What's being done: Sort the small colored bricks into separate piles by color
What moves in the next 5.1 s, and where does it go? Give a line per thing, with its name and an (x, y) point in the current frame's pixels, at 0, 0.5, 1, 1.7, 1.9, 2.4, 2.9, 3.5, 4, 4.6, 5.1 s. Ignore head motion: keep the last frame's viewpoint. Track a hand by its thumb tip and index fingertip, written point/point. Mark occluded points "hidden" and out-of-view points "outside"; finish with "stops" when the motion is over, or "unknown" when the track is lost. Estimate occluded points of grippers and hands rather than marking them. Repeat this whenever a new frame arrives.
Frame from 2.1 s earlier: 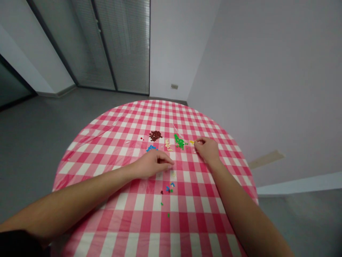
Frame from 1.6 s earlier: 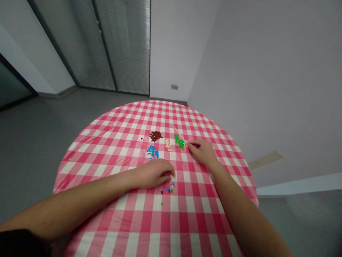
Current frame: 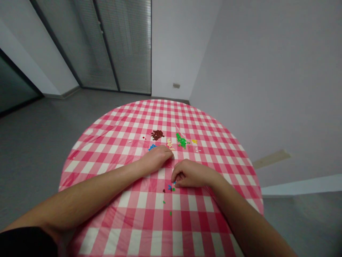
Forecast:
small blue brick: (174, 183) (175, 182) (172, 153) hidden hidden hidden hidden hidden hidden hidden hidden
left hand: (169, 158)/(173, 161) (165, 153)/(171, 153) (168, 150)/(168, 148) (161, 156)/(163, 151) (155, 155)/(159, 155) (153, 159)/(158, 161) (161, 156)/(162, 158) (164, 174)/(168, 178) (158, 186)/(161, 192) (156, 176)/(160, 182) (164, 175)/(167, 178)
right hand: (179, 183)/(172, 186) (181, 180)/(175, 184) (174, 154)/(172, 155) (167, 169)/(165, 169) (164, 176)/(163, 177) (191, 146)/(189, 148) (190, 147)/(189, 149) (174, 151)/(172, 153) (169, 192)/(164, 189) (166, 173)/(166, 174) (173, 177)/(170, 179)

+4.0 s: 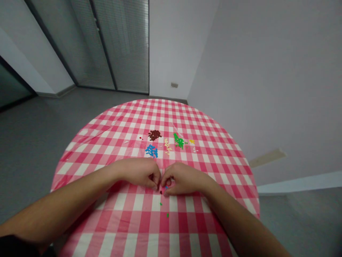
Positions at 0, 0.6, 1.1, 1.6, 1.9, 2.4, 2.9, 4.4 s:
left hand: (155, 187)/(158, 193) (153, 177)/(157, 183) (161, 176)/(165, 179) unknown
right hand: (166, 192)/(161, 190) (164, 173)/(163, 175) (171, 178)/(167, 179) (181, 148)/(180, 150) (193, 140)/(193, 142) (177, 190)/(173, 187) (177, 185)/(170, 187) (168, 160)/(172, 155)

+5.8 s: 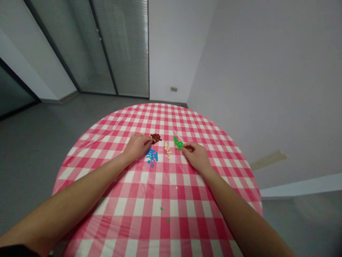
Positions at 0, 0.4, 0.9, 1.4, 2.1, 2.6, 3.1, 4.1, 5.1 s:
left hand: (152, 142)/(153, 144) (151, 141)/(151, 145) (152, 143)/(155, 142) (162, 200)/(172, 195) (166, 215)/(161, 218) (176, 226)/(172, 236) (172, 165)/(166, 163) (171, 160)/(167, 171) (175, 175)/(164, 184)
right hand: (183, 148)/(182, 148) (181, 164)/(179, 164) (178, 183)/(179, 184) (200, 153)/(200, 155) (194, 149)/(196, 154) (194, 147)/(195, 152) (175, 156)/(173, 154) (180, 151)/(177, 153) (194, 150)/(194, 152)

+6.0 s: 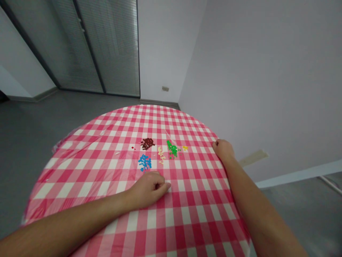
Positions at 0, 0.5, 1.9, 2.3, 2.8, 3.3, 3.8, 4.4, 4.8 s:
small pile of yellow bricks: (185, 148) (184, 148) (209, 146) stops
right hand: (215, 143)/(215, 146) (187, 146)/(187, 144) (221, 148)/(221, 147) (220, 149)/(220, 149) (219, 149)/(220, 149) (220, 148)/(225, 145) (219, 150)/(221, 150) (220, 145)/(226, 144) (215, 145)/(221, 143)

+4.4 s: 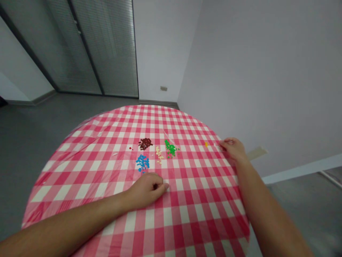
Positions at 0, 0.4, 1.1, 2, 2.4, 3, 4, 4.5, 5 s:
right hand: (218, 143)/(224, 142) (212, 143)/(218, 141) (162, 155)/(161, 154) (217, 146)/(216, 142) (214, 143)/(212, 143) (201, 142)/(202, 143) (164, 152)/(164, 139) (169, 146)/(166, 147) (188, 142)/(185, 144)

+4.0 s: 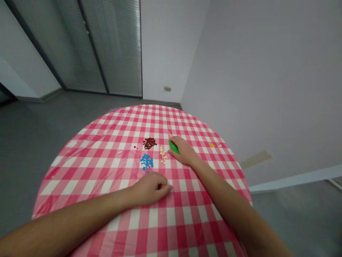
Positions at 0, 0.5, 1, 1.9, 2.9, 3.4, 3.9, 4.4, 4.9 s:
pile of green bricks: (174, 147) hidden hidden (198, 143) (202, 144) stops
left hand: (170, 187)/(158, 193) (170, 189)/(158, 194) (170, 190)/(158, 195) (170, 189)/(161, 196) (167, 190)/(160, 194) (168, 190)/(161, 196) (169, 190)/(160, 195) (169, 190)/(160, 195) (169, 196)/(160, 201)
right hand: (168, 152)/(168, 140) (173, 147)/(169, 147) (191, 143)/(189, 145) (191, 141)/(194, 133) (156, 164)/(156, 146) (169, 152)/(167, 153) (206, 156)/(203, 158) (221, 154)/(219, 156) (205, 151)/(202, 147)

